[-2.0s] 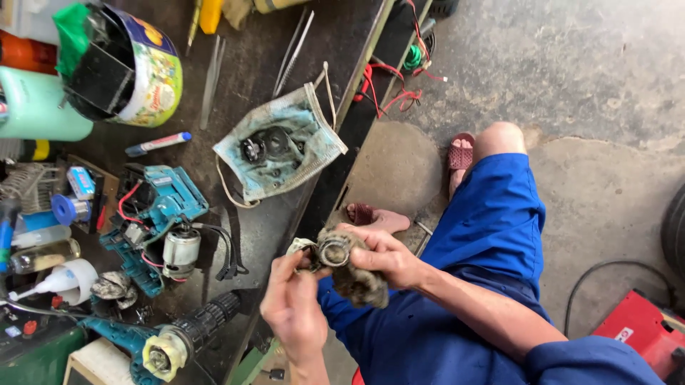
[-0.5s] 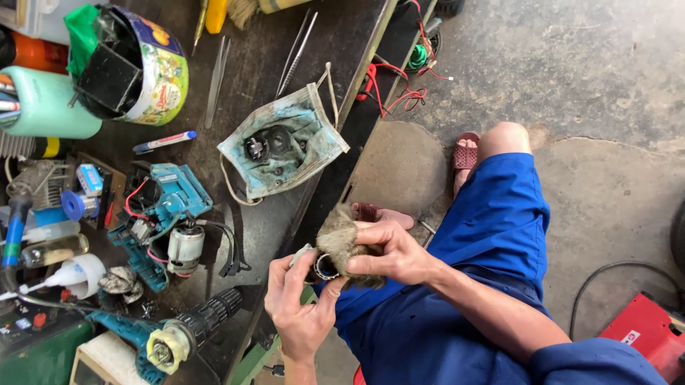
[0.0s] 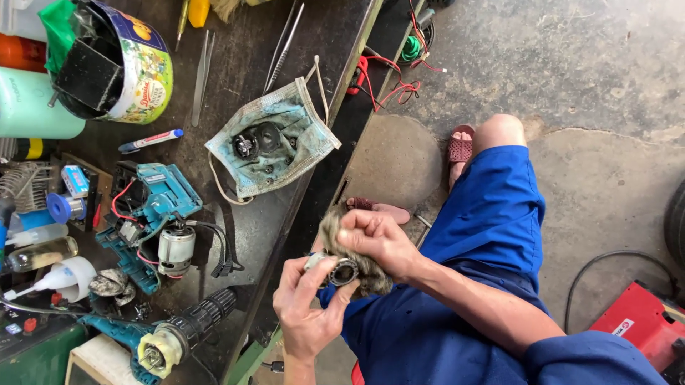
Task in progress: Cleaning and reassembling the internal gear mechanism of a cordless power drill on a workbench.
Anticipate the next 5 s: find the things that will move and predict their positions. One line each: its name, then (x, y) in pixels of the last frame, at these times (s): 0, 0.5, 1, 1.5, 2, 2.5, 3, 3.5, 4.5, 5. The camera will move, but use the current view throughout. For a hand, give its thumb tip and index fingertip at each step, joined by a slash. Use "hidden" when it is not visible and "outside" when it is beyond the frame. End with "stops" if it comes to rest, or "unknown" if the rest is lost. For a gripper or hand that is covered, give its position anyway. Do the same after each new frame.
white plastic gear housing ring: (335, 269) (315, 266) (326, 274) (320, 268) (322, 267) (316, 259) (317, 264) (315, 262) (320, 265) (321, 258)
dirty gray-brown rag: (353, 251) (338, 245) (346, 238) (338, 233) (341, 224) (339, 232) (339, 232) (345, 228) (339, 233) (341, 241)
left hand: (354, 281)/(333, 260) (335, 259)/(319, 261) (340, 262)/(329, 266) (346, 263)/(330, 263) (329, 256)/(314, 258) (335, 254)/(323, 250) (331, 269)/(321, 258) (327, 268)/(308, 257) (330, 266)/(325, 258) (330, 271)/(328, 264)
right hand: (339, 236)/(345, 241) (338, 266)/(352, 261) (350, 236)/(336, 226) (349, 259)/(351, 254) (340, 243)/(334, 236) (343, 252)/(346, 258) (343, 258)/(344, 261) (343, 237)/(353, 244) (347, 260)/(343, 258) (343, 259)/(344, 258)

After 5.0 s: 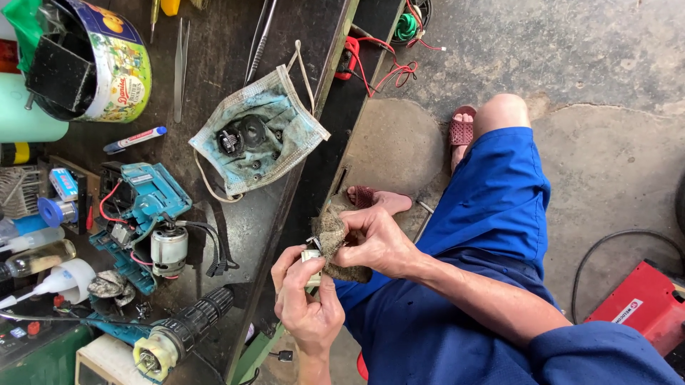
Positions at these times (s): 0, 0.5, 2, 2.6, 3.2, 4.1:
dirty gray-brown rag: (334, 237) (338, 239) (349, 227) (354, 247) (356, 261) (371, 222)
left hand: (322, 270)/(320, 262) (322, 268)/(306, 258) (300, 268)/(286, 253) (305, 264)/(287, 250) (309, 260)/(303, 238) (313, 267)/(296, 239)
right hand: (337, 256)/(337, 255) (341, 246)/(334, 242) (345, 226)/(343, 219) (346, 256)/(333, 241) (337, 250)/(321, 241) (337, 262)/(328, 254)

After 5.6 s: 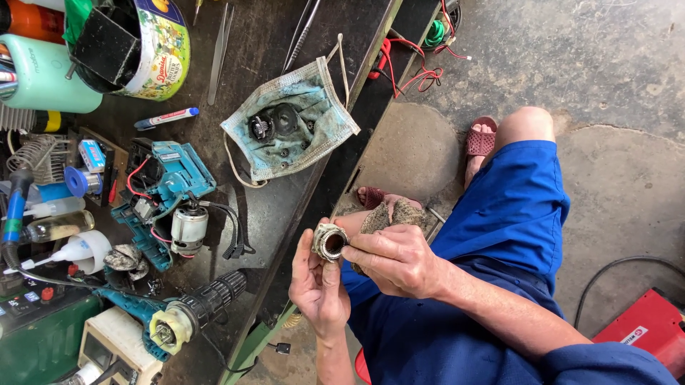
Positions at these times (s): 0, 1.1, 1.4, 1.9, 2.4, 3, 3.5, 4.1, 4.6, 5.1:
white plastic gear housing ring: (331, 242) (330, 244) (324, 249) (339, 251) (338, 252) (353, 255) (347, 262) (345, 272) (346, 279) (328, 269)
dirty gray-brown rag: (392, 218) (392, 217) (376, 246) (370, 248) (368, 254) (376, 270) (377, 279) (375, 285) (375, 290) (357, 283)
left hand: (331, 261)/(307, 232) (339, 267)/(311, 236) (326, 264)/(307, 239) (338, 261)/(329, 241) (329, 259)/(325, 242) (356, 277)/(349, 276) (358, 273)/(312, 257) (354, 291)/(323, 263) (348, 302)/(326, 268) (335, 286)/(316, 260)
right hand: (356, 260)/(344, 250) (359, 259)/(341, 252) (353, 238)/(352, 224) (348, 250)/(339, 233) (344, 249)/(339, 237) (348, 254)/(341, 243) (355, 258)/(350, 252) (359, 272)/(339, 258) (361, 281)/(347, 265) (330, 264)/(322, 247)

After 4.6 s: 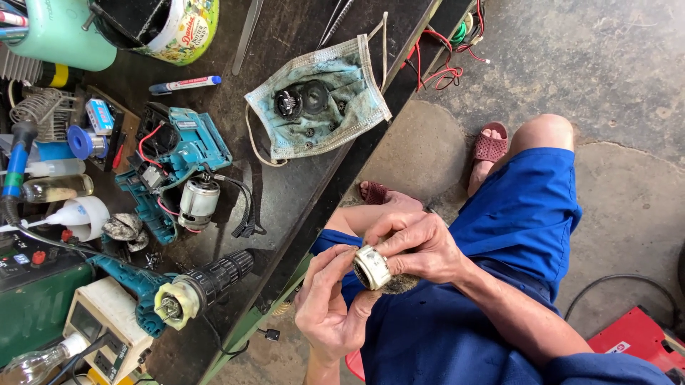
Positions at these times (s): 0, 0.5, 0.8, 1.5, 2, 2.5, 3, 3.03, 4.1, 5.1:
white plastic gear housing ring: (370, 267) (350, 256) (345, 254) (345, 249) (356, 253) (359, 250) (350, 261) (347, 261) (345, 277) (338, 261)
dirty gray-brown rag: (399, 281) (381, 272) (377, 271) (386, 268) (384, 255) (384, 265) (398, 275) (398, 275) (391, 280) (387, 272)
left hand: (374, 290)/(350, 254) (352, 274)/(336, 246) (344, 261)/(336, 235) (348, 254)/(336, 228) (350, 257)/(350, 228) (363, 282)/(341, 237) (345, 287)/(329, 248) (342, 286)/(327, 248) (351, 296)/(339, 281) (314, 267)/(334, 249)
right hand: (386, 271)/(371, 253) (355, 251)/(347, 232) (351, 253)/(348, 240) (361, 251)/(359, 238) (365, 250)/(353, 233) (365, 245)/(359, 238) (372, 275)/(354, 235) (373, 279)/(353, 238) (366, 289)/(347, 251) (359, 251)/(340, 243)

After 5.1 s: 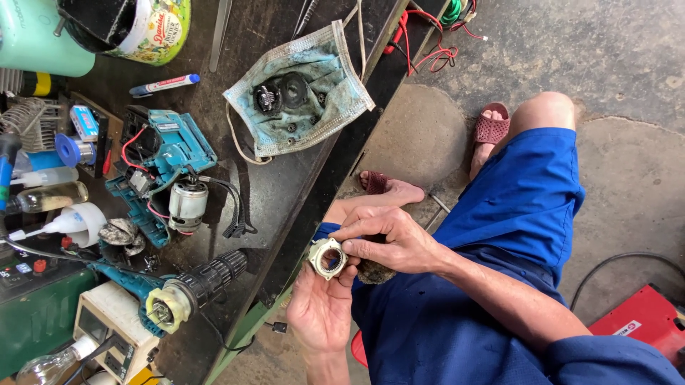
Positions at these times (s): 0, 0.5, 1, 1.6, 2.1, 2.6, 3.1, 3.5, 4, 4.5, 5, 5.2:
white plastic gear housing ring: (327, 258) (324, 267) (276, 322) (227, 353) (223, 345) (234, 337) (218, 343) (201, 351) (211, 343) (187, 355) (129, 346) (143, 333)
dirty gray-brown rag: (375, 267) (365, 279) (316, 299) (252, 291) (237, 299) (175, 336) (139, 320) (140, 318) (149, 312) (205, 314) (263, 263) (261, 261)
thin metal washer: hidden hidden hidden (198, 309) (199, 324) (165, 367) (132, 328) (139, 326) (146, 323) stops
left hand: (305, 264)/(325, 244) (312, 273)/(321, 262) (275, 341)/(282, 331) (218, 373)/(225, 343) (216, 365)/(219, 339) (228, 359)/(223, 342) (220, 361)/(204, 349) (203, 368)/(204, 356) (211, 363)/(214, 354) (185, 375)/(200, 354) (121, 363)/(116, 347) (129, 356)/(135, 326)
right hand: (345, 248)/(326, 240) (334, 258)/(317, 250) (294, 294)/(286, 286) (221, 319)/(205, 317) (218, 331)/(212, 327) outside/(179, 378) (134, 352)/(131, 348) (138, 360)/(129, 351) (149, 355)/(137, 347) (196, 317)/(175, 290) (243, 241)/(232, 233) (240, 241)/(233, 236)

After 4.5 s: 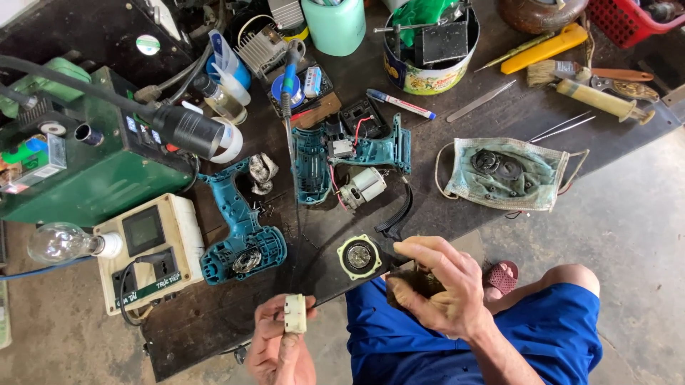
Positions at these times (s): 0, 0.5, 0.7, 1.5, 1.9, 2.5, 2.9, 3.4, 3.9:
white plastic gear housing ring: (295, 313) (302, 269) (297, 265) (365, 257) (373, 253) (369, 253) (360, 255) (350, 258) (360, 257)
dirty gray-brown rag: (415, 280) (430, 270) (430, 268) (423, 255) (473, 255) (437, 266) (434, 267) (439, 266) (457, 262)
black drill chuck and gearbox assembly: (361, 257) (361, 257) (361, 257) (361, 257) (361, 257) (360, 256) (355, 256) (361, 256) (393, 255)
left hand: (292, 332)/(300, 320) (281, 280)/(295, 262) (275, 280)/(293, 255) (375, 280)/(350, 255) (381, 271)/(355, 247) (383, 273)/(347, 229) (377, 272)/(338, 232) (365, 272)/(335, 232) (375, 273)/(347, 235)
right hand: (391, 279)/(399, 245) (419, 243)/(418, 231) (419, 241)/(418, 234) (412, 230)/(412, 217) (390, 281)/(396, 223) (367, 274)/(376, 231) (364, 276)/(377, 235) (370, 277)/(381, 235) (400, 278)/(389, 223)

